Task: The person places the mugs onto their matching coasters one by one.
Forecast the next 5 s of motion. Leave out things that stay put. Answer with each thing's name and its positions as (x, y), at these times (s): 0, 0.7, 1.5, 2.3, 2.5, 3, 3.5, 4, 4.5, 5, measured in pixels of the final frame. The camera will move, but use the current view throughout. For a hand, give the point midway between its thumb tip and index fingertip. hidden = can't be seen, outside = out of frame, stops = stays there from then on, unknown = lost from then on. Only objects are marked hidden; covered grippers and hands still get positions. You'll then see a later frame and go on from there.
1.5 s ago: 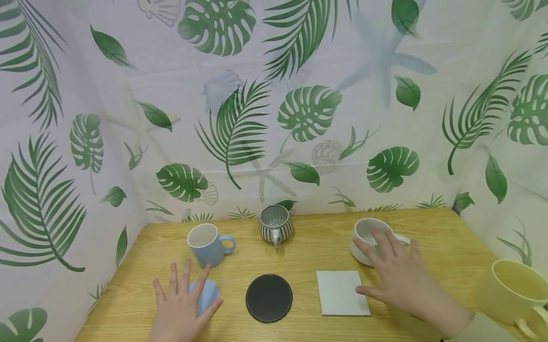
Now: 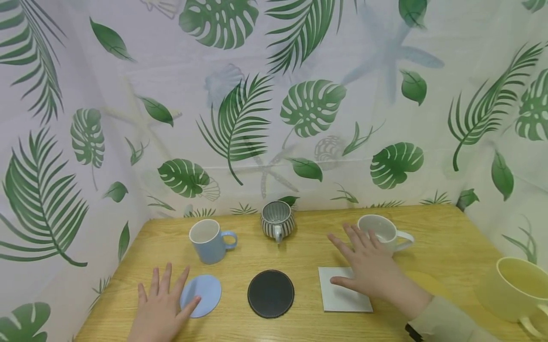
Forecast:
left hand: (211, 272) (204, 277) (200, 281) (202, 287) stops
right hand: (333, 249) (317, 250) (299, 247) (287, 244) (284, 242) (279, 241) (275, 239) (269, 235) (261, 232) (253, 228)

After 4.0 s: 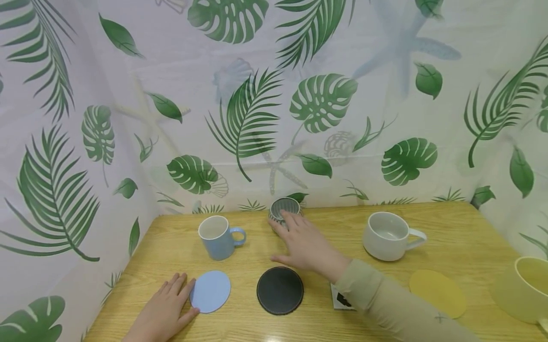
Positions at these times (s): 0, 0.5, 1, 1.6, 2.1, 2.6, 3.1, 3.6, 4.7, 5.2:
right hand: (278, 232) (270, 229) (262, 225) (257, 228) (256, 229) (251, 231) (249, 232) (250, 232) (249, 239) (246, 244)

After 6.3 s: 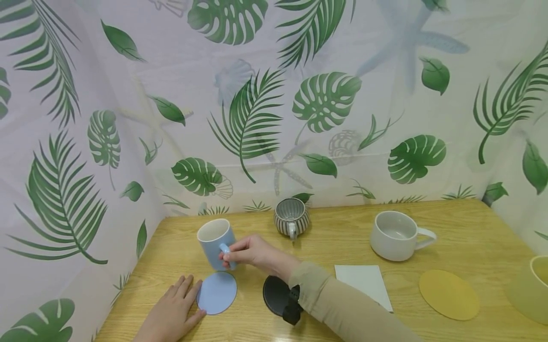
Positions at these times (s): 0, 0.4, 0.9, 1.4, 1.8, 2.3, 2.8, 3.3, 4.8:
light blue mug: (218, 244) (216, 246) (214, 253) (211, 261) (211, 264) (212, 268) (212, 274) (209, 278) (206, 282)
right hand: (236, 250) (231, 253) (228, 262) (224, 270) (220, 277) (218, 281) (217, 287) (213, 296) (209, 303)

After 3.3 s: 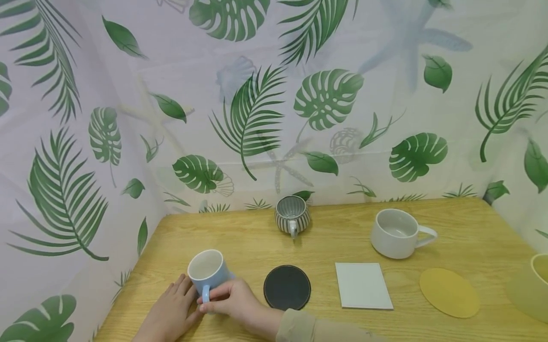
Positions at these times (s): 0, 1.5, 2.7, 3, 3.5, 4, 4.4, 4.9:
left hand: (219, 284) (219, 285) (216, 282) (214, 283) (212, 281) (209, 273) (204, 265) (208, 261)
right hand: (214, 293) (210, 300) (220, 295) (224, 291) (229, 281) (239, 265) (245, 254) (254, 242)

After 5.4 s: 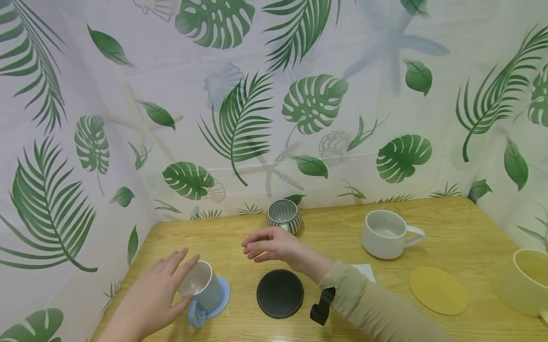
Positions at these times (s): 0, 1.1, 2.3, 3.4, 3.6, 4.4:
left hand: (213, 267) (241, 269) (263, 279) (271, 286) stops
right hand: (257, 240) (280, 229) (295, 228) (300, 228) (300, 228) (296, 227)

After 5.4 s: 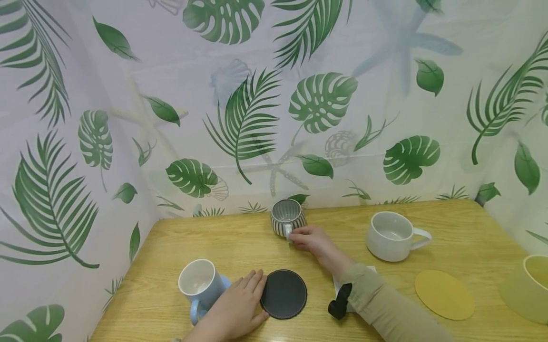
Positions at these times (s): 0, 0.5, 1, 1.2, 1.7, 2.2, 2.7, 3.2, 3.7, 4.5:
grey striped round mug: (288, 219) (288, 219) (288, 218) (288, 219) (288, 217) (287, 216) (288, 216) (288, 218) (290, 222) (287, 232)

